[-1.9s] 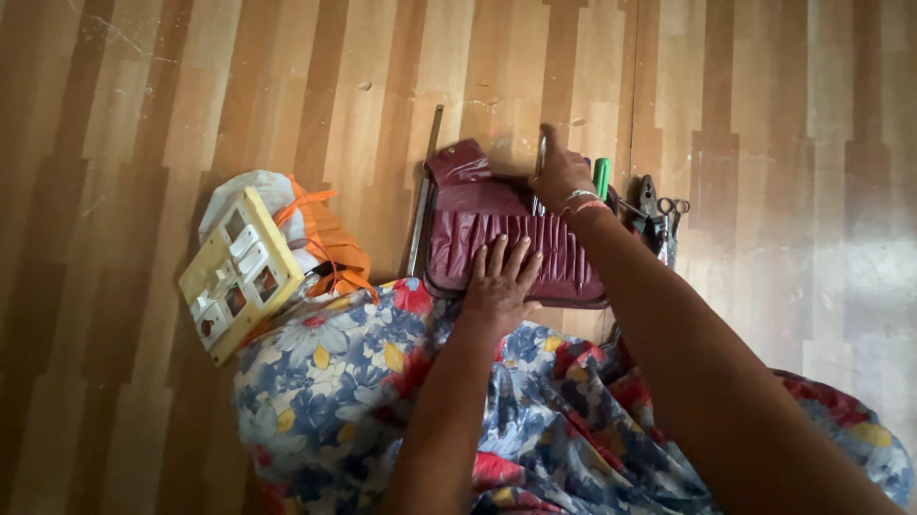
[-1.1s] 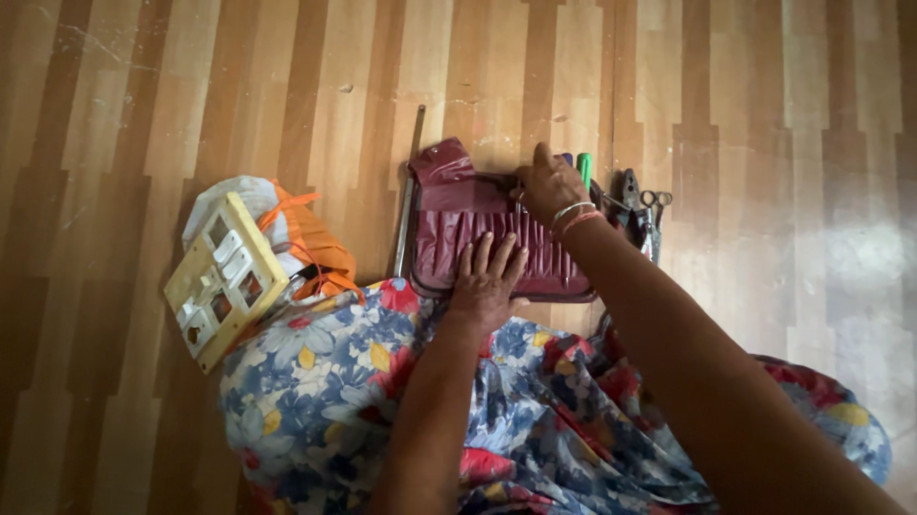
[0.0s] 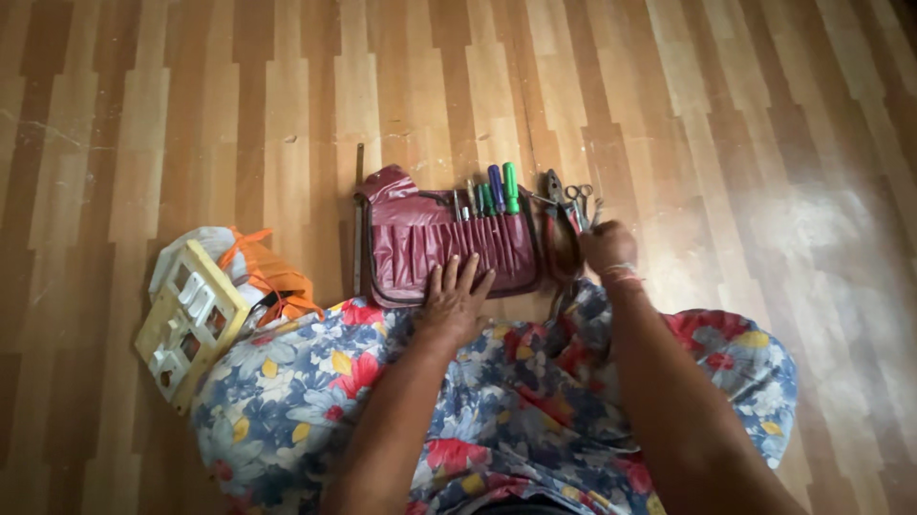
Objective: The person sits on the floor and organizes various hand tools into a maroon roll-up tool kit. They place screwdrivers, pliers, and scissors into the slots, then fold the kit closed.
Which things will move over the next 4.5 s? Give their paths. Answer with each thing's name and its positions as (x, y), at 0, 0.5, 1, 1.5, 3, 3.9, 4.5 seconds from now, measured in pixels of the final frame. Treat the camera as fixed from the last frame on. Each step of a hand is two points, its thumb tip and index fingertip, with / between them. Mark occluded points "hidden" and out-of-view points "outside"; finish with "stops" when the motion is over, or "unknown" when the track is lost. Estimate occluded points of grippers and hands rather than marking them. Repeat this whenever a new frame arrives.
bent metal socket wrench: (589, 236) (539, 144) (462, 155) (450, 165) (447, 171) (438, 194) (438, 195)
right hand: (586, 231)/(593, 232) (534, 143)/(532, 144) (464, 141)/(465, 138) (450, 152)/(457, 143) (445, 161)/(454, 140) (431, 194)/(434, 159) (448, 201)/(455, 169)

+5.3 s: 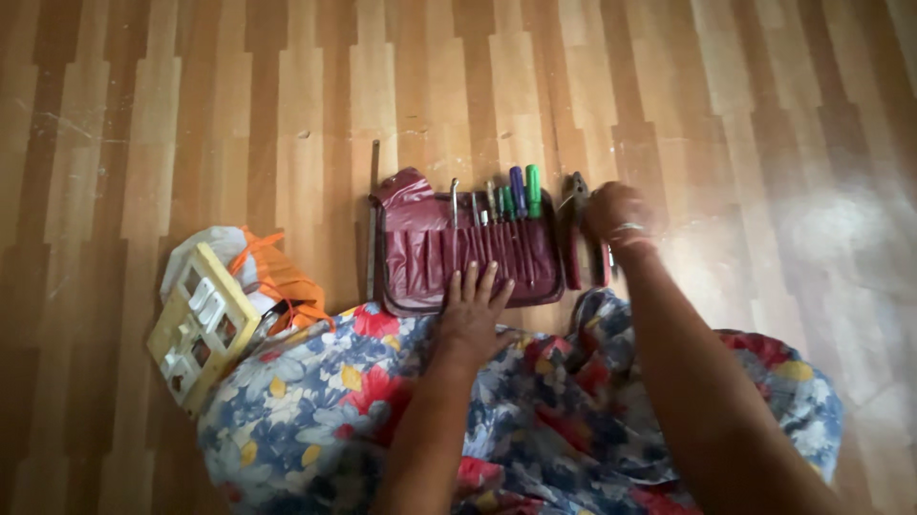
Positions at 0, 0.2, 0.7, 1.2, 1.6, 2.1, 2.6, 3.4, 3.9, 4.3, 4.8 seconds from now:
red-handled pliers: (579, 222) (579, 222) (579, 222) (579, 222) (579, 222) (579, 222) (579, 222) (579, 211) (578, 216) (579, 216) (459, 203)
small metal socket: hidden (607, 170) (477, 124) (471, 89) (470, 138) (470, 202) (467, 212) hidden hidden hidden hidden
thin metal rod: (567, 200) (612, 194) (494, 203) hidden hidden hidden hidden (466, 219) stops
right hand: (588, 196)/(602, 200) (606, 186)/(598, 193) (491, 195)/(486, 191) (487, 116)/(476, 90) (487, 152)/(480, 134) (476, 184)/(473, 189) (471, 200)/(472, 201) (571, 222)/(596, 220) (569, 236)/(599, 223) (590, 213)/(582, 227) (474, 202)/(470, 186)

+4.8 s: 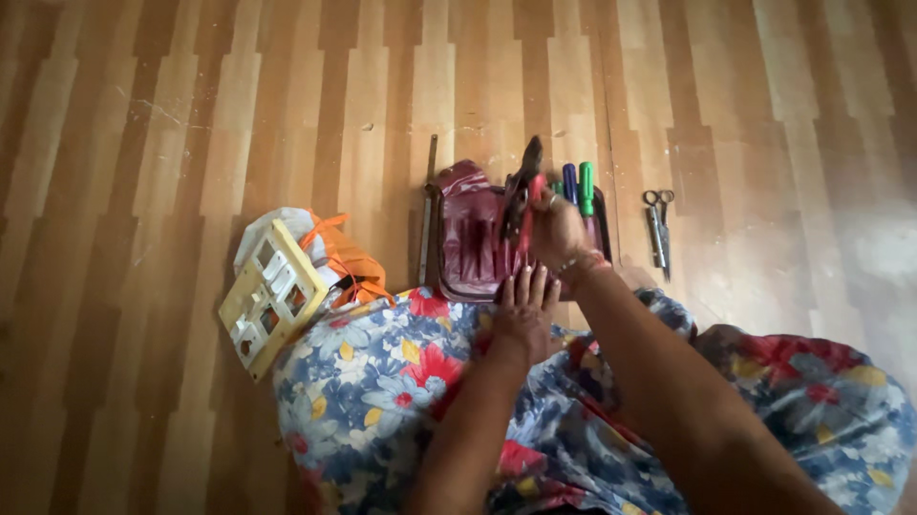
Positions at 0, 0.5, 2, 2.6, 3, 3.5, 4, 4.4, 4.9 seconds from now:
red-handled pliers: (524, 197) (529, 158) (442, 172) (430, 173) (427, 171) (432, 187) stops
silver tubular spanner: (656, 237) (656, 237) (656, 237) (656, 237) (656, 237) (654, 245) (654, 236) (656, 223) (514, 178)
left hand: (567, 341)/(554, 278) (568, 340)/(555, 275) (582, 320)/(572, 274) (564, 301)/(558, 275) (560, 306)/(556, 275) (567, 342)/(554, 278) (565, 346)/(552, 279) (570, 343)/(554, 277) (570, 339)/(557, 273)
right hand: (533, 200)/(529, 184) (521, 181)/(532, 143) (434, 216)/(461, 171) (418, 222)/(460, 172) (413, 225)/(451, 177) (644, 217)/(657, 210) (655, 239)/(670, 239) (653, 230)/(663, 229) (515, 187)/(522, 147)

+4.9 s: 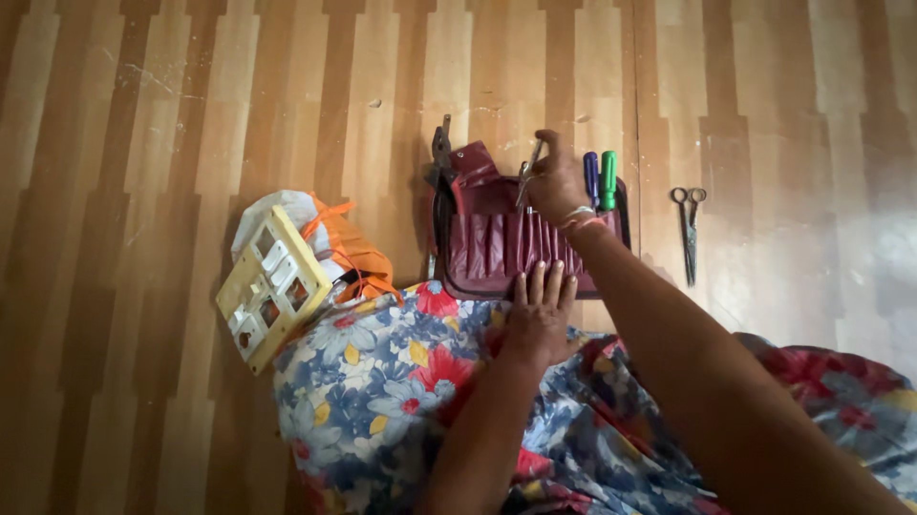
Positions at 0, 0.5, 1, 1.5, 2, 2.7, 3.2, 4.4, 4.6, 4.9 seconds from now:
metal scissors: (689, 226) (689, 226) (689, 222) (681, 172) (526, 142) (506, 161) (509, 179) (527, 204) stops
silver ring spanner: (431, 260) (431, 260) (431, 260) (431, 260) (431, 260) (431, 260) (431, 260) (434, 217) stops
silver tubular spanner: (530, 170) (519, 182) (538, 216) stops
maroon tool kit pouch: (533, 239) (533, 239) (533, 239) (533, 239) (533, 239) (533, 239) (533, 239) (563, 257) (571, 253) (571, 253)
left hand: (581, 340)/(570, 272) (584, 339)/(569, 270) (571, 337)/(568, 275) (583, 340)/(568, 273) (584, 336)/(569, 267) (586, 339)/(572, 267) (583, 338)/(571, 269) (456, 258)/(442, 228) (454, 251)/(449, 228) (445, 251)/(426, 220)
right hand: (530, 179)/(540, 137) (508, 199)/(515, 182) (683, 233)/(713, 237) (673, 176)/(671, 175) (519, 161)/(566, 103) (502, 178)/(522, 130) (506, 179)/(517, 153) (638, 247)/(656, 246) (633, 249)/(649, 246) (634, 250)/(648, 246)

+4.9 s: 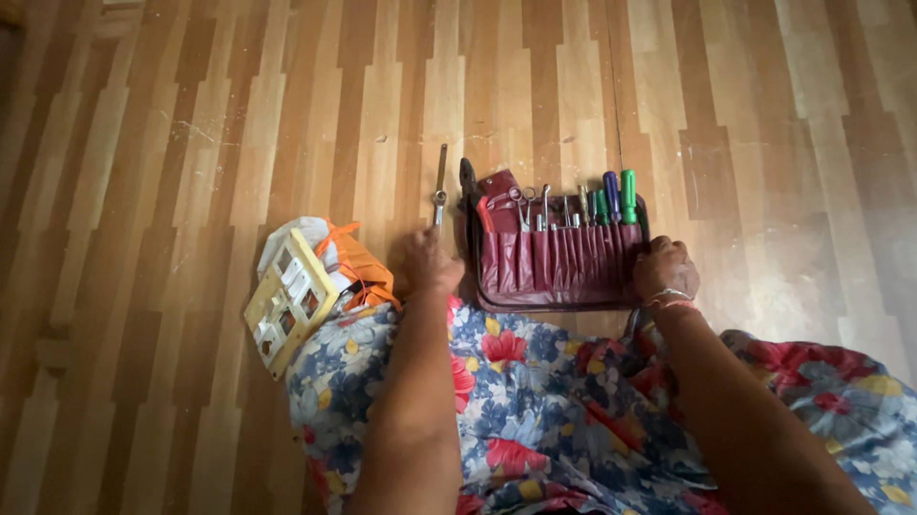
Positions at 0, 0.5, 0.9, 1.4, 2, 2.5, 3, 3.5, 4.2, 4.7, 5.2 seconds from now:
silver ring spanner: (437, 223) (421, 217) (542, 227) (526, 231) (503, 229) stops
hacksaw blade: (441, 173) (441, 173) (441, 173) (442, 213) (438, 207) (523, 183) (575, 226) stops
left hand: (456, 260)/(437, 232) (427, 224)/(431, 226) (542, 236)/(545, 234) (444, 235)/(425, 228) (434, 245)/(428, 244) (532, 243)/(530, 239) (517, 272)/(473, 223) (508, 278)/(477, 224) (530, 284)/(503, 236) stops
right hand: (641, 252)/(656, 248) (631, 250)/(650, 250) (536, 256)/(533, 249) (525, 253)/(534, 245) (509, 267)/(518, 261) (542, 258)/(540, 255) (577, 266)/(587, 256) (577, 269)/(584, 264) (612, 266)/(662, 235) (609, 269)/(654, 238) (609, 268)/(654, 238)

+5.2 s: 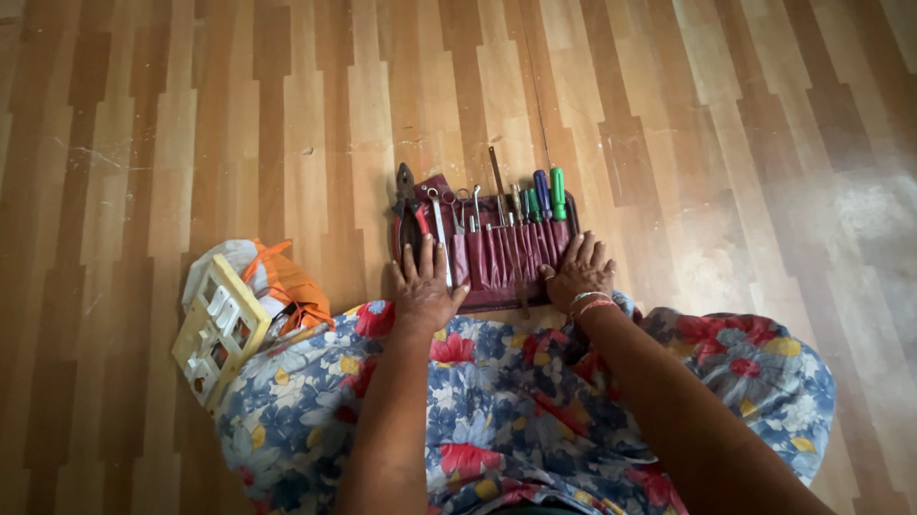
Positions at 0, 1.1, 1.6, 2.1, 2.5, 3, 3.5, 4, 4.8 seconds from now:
bright green screwdriver: (557, 193) (557, 193) (557, 193) (557, 193) (553, 161) (562, 161) (597, 186) hidden hidden
blue-handled screwdriver: (542, 193) (542, 193) (542, 193) (542, 193) (542, 193) (542, 193) (542, 193) (542, 193) (544, 161)
left hand: (468, 285)/(439, 242) (476, 288)/(457, 241) stops
right hand: (543, 264)/(582, 232) (527, 267)/(540, 227) (529, 269)/(540, 231) (515, 234)/(531, 190) (542, 184)/(558, 137) (557, 166)/(571, 147) (593, 189)/(598, 184) (567, 180)/(582, 175) (542, 175)/(556, 178)

